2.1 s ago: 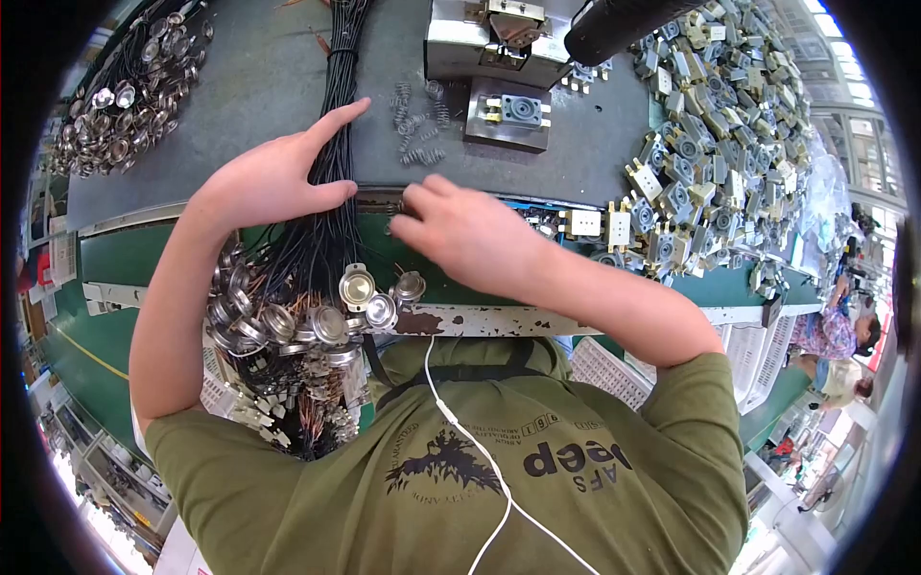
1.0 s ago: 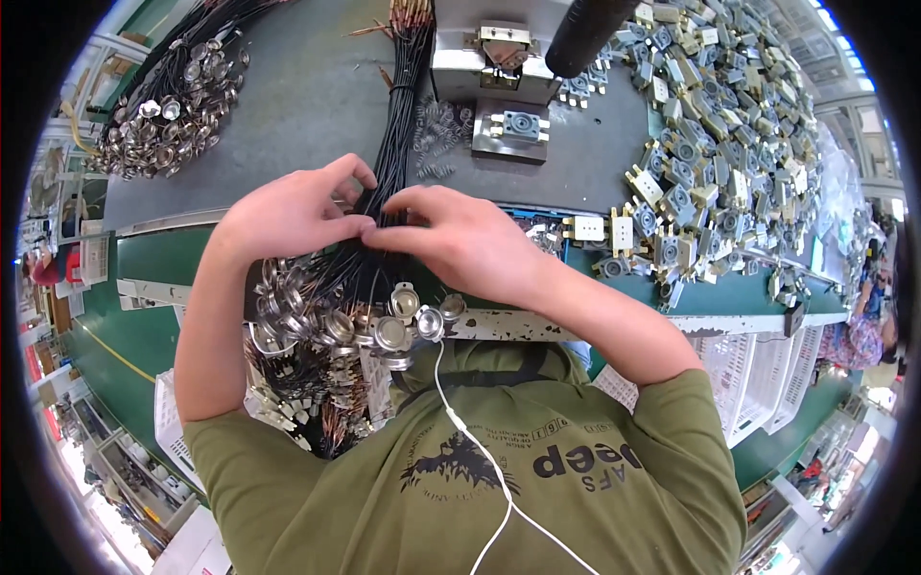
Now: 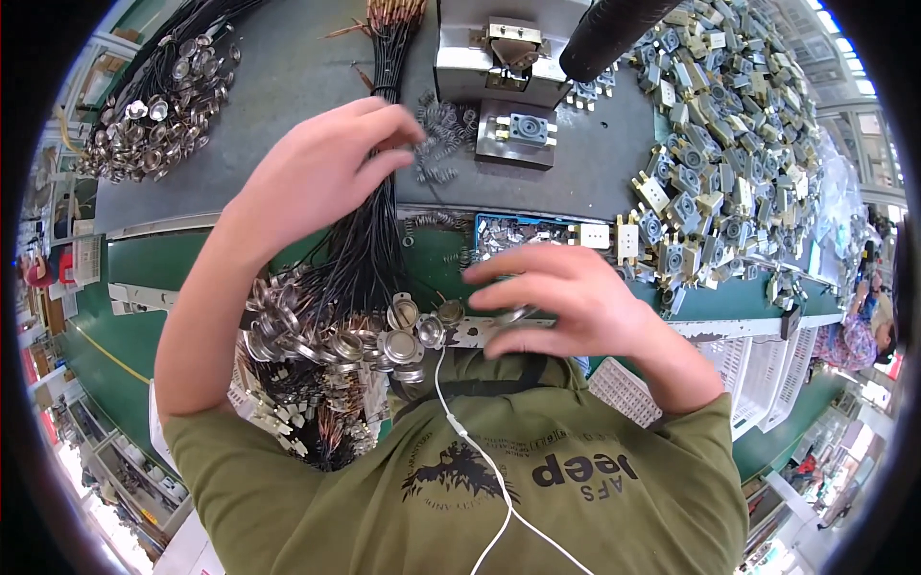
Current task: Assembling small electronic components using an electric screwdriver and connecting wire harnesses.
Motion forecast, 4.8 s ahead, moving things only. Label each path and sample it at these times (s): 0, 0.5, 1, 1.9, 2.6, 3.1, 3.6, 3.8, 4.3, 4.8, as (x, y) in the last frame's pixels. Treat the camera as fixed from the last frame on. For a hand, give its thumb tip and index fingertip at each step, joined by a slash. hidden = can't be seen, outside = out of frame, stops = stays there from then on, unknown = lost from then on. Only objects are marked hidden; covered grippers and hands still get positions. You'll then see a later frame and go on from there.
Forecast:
small coil spring: hidden hidden (469, 120) (443, 124) (447, 119) (468, 128) (445, 121) (450, 118) (470, 127) (444, 127)
left hand: (401, 154)/(399, 136) (426, 166)/(434, 145) (459, 136)/(462, 114) (435, 138)/(438, 118) (436, 131)/(444, 109) (435, 137)/(457, 121) (441, 133)/(443, 114) (440, 132)/(443, 111) (435, 143)/(457, 122) (436, 141)/(452, 120)
right hand: (494, 345)/(485, 286) (503, 344)/(479, 296) (484, 138)/(489, 113) (459, 131)/(464, 107) (463, 121)/(473, 108) (486, 109)/(480, 154) (464, 139)/(463, 114) (467, 136)/(466, 123) (482, 113)/(465, 148) (480, 111)/(451, 133)

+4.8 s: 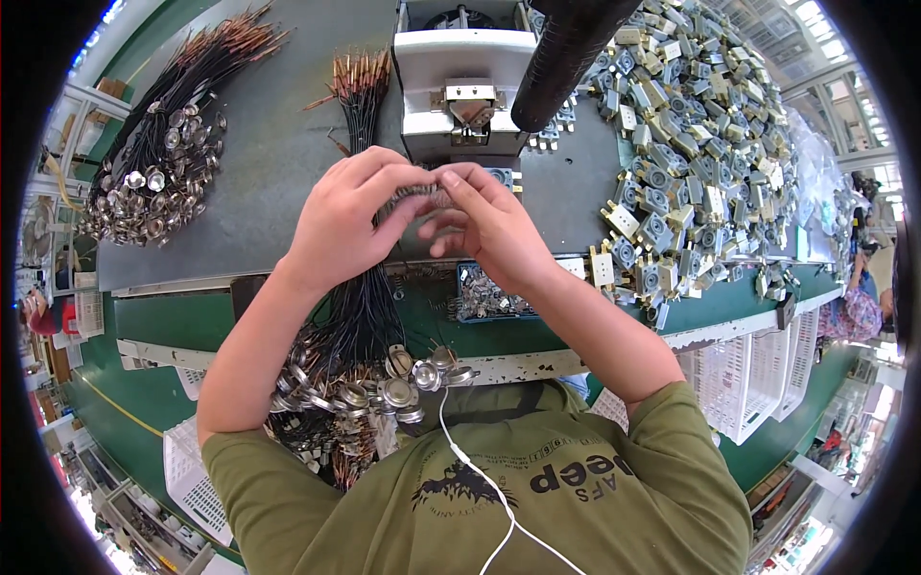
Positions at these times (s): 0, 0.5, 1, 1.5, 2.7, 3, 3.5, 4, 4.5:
small coil spring: (419, 190) (436, 177) (418, 182) (425, 183) (418, 181) (432, 176) hidden hidden hidden
right hand: (449, 171)/(426, 194) (459, 170)/(431, 200) (437, 187)/(434, 170) (442, 191)/(442, 179) (431, 186)/(434, 178) (443, 186)/(449, 182) (509, 369)/(507, 380) (555, 474)/(557, 496) (618, 451)/(625, 471)

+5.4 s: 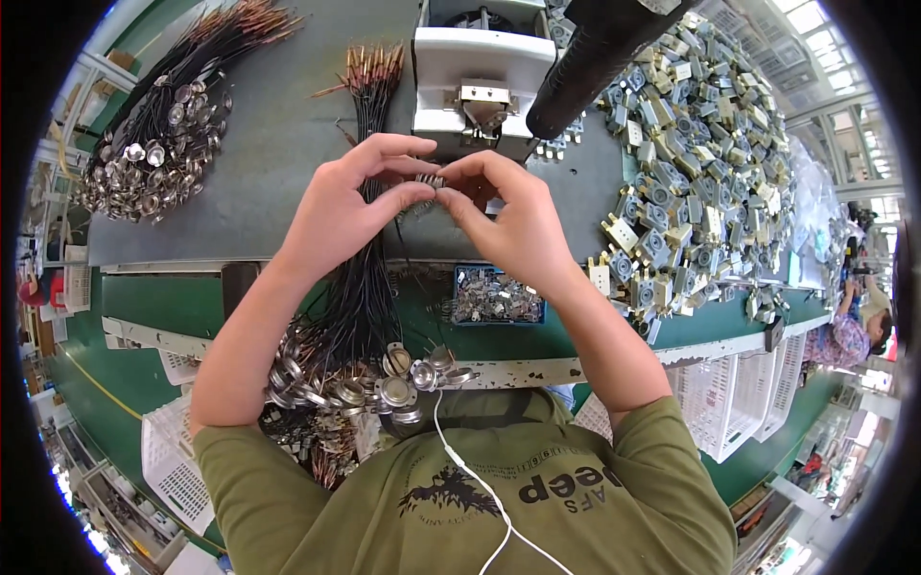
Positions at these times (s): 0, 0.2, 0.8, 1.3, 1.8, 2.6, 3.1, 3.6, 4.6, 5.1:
round metal cap with black wire: (494, 206) (492, 213) (467, 180) (466, 180) (463, 186) (536, 280) (486, 327) (483, 341) (479, 369) (474, 373)
small coil spring: (429, 180) (428, 183) (426, 176) (422, 177) (406, 166) hidden hidden hidden hidden hidden
left hand: (416, 191)/(423, 147) (419, 194)/(426, 151) (413, 181)/(417, 152) (412, 184)/(415, 144) (390, 171)/(395, 149) (366, 159)/(377, 128) (425, 198)/(449, 185) (486, 190)/(492, 175) (444, 186)/(445, 170) (485, 188)/(482, 178)
right hand: (442, 199)/(447, 180) (443, 200)/(448, 184) (441, 186)/(444, 157) (440, 189)/(434, 165) (448, 181)/(449, 167) (486, 312)/(488, 291) (485, 389)/(469, 339) (497, 363)/(473, 356) (500, 203)/(496, 190) (474, 382)/(434, 363)

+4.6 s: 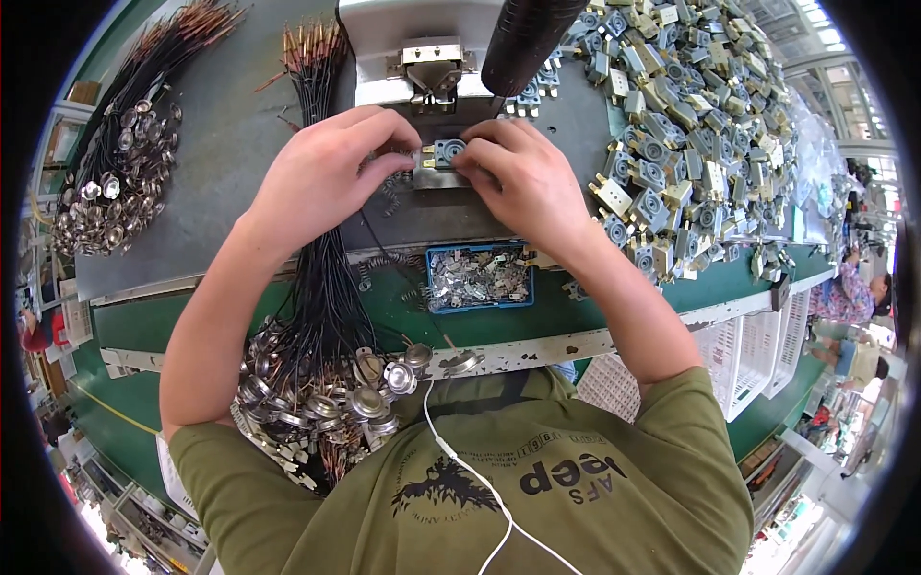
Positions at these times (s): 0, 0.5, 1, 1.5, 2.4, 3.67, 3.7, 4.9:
round metal cap with black wire: (460, 362) (454, 368) (498, 291) (539, 213) (487, 192) (462, 216) (460, 216) (453, 154)
left hand: (400, 164)/(399, 146) (447, 161)/(442, 149) (449, 161)/(446, 146) (399, 214)/(413, 196) (394, 210)/(402, 190) (427, 227)/(402, 214) (427, 230)/(403, 216) (440, 169)/(451, 136)
right hand: (469, 174)/(461, 160) (457, 377)/(406, 366) (467, 341)/(435, 322) (512, 221)/(490, 189) (489, 185)/(458, 179) (463, 225)/(442, 189) (463, 228)/(441, 195) unknown

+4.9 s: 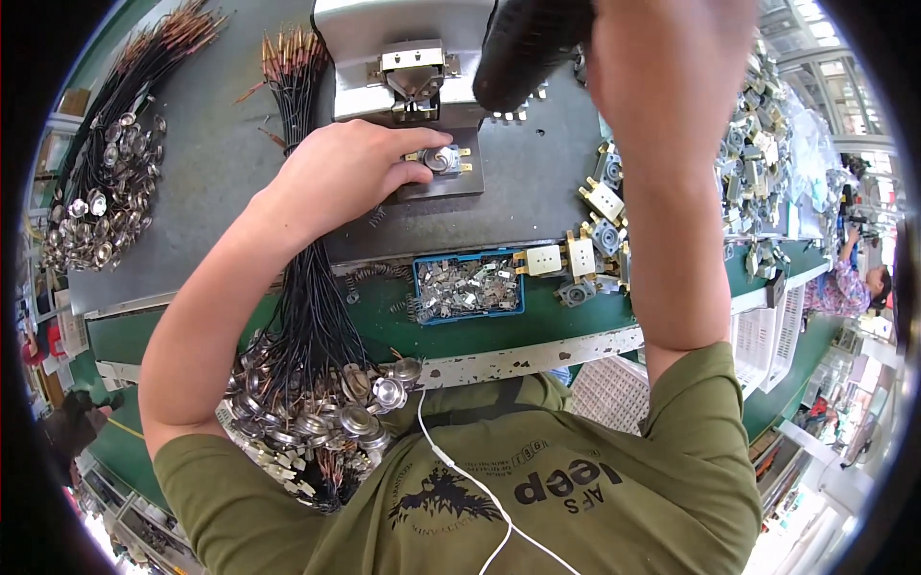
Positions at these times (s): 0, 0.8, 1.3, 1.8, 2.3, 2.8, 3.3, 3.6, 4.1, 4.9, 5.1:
black electric screwdriver: (530, 43) outside outside outside (430, 8) (574, 23) (543, 37) (514, 56) (518, 116) outside outside
left hand: (425, 176)/(437, 141) (433, 180)/(437, 144) (431, 178)/(439, 143) (433, 178)/(442, 145) (431, 180)/(442, 146) (427, 177)/(435, 141) (427, 175)/(430, 145) (426, 173)/(431, 142) (429, 188)/(447, 159) (469, 302)/(484, 300) (465, 302)/(476, 296)

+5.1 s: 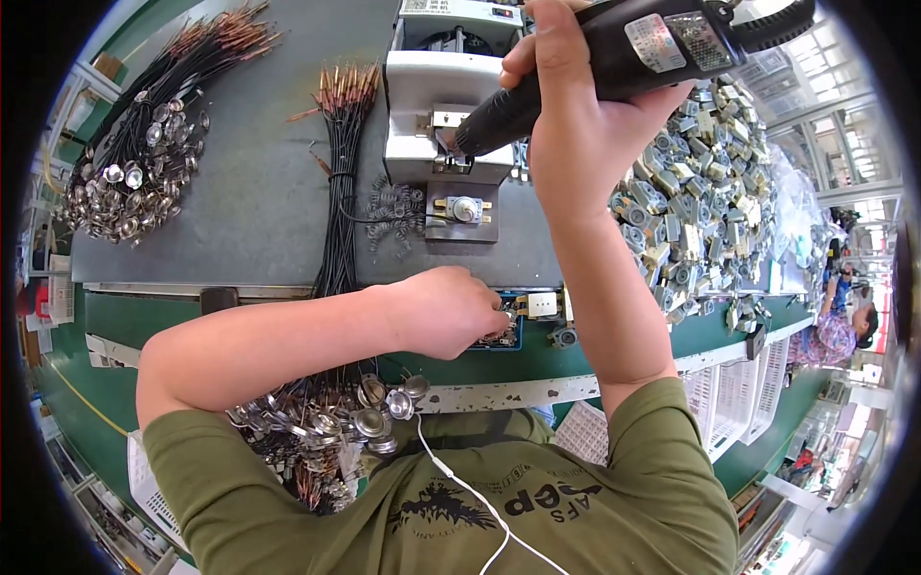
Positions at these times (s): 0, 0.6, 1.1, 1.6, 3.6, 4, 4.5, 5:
black electric screwdriver: (604, 60) (539, 38) (501, 67) (540, 128) (464, 159) (472, 150) (498, 79) (583, 49)
round metal cap with black wire: (465, 210) (465, 210) (465, 210) (465, 210) (465, 210) (465, 210) (465, 210) (513, 238)
left hand: (469, 336)/(479, 332) (472, 333)/(476, 327) (457, 287)/(452, 278) (444, 221)/(438, 211) (437, 225)/(413, 208) (443, 226)/(425, 205) (442, 219)/(424, 201) (436, 243)/(450, 216)
right hand: (573, 54)/(619, 29) (459, 9)/outside outside (479, 58)/outside (396, 75)/outside (401, 100)/outside (421, 79)/(486, 6) (513, 50)/(584, 12)

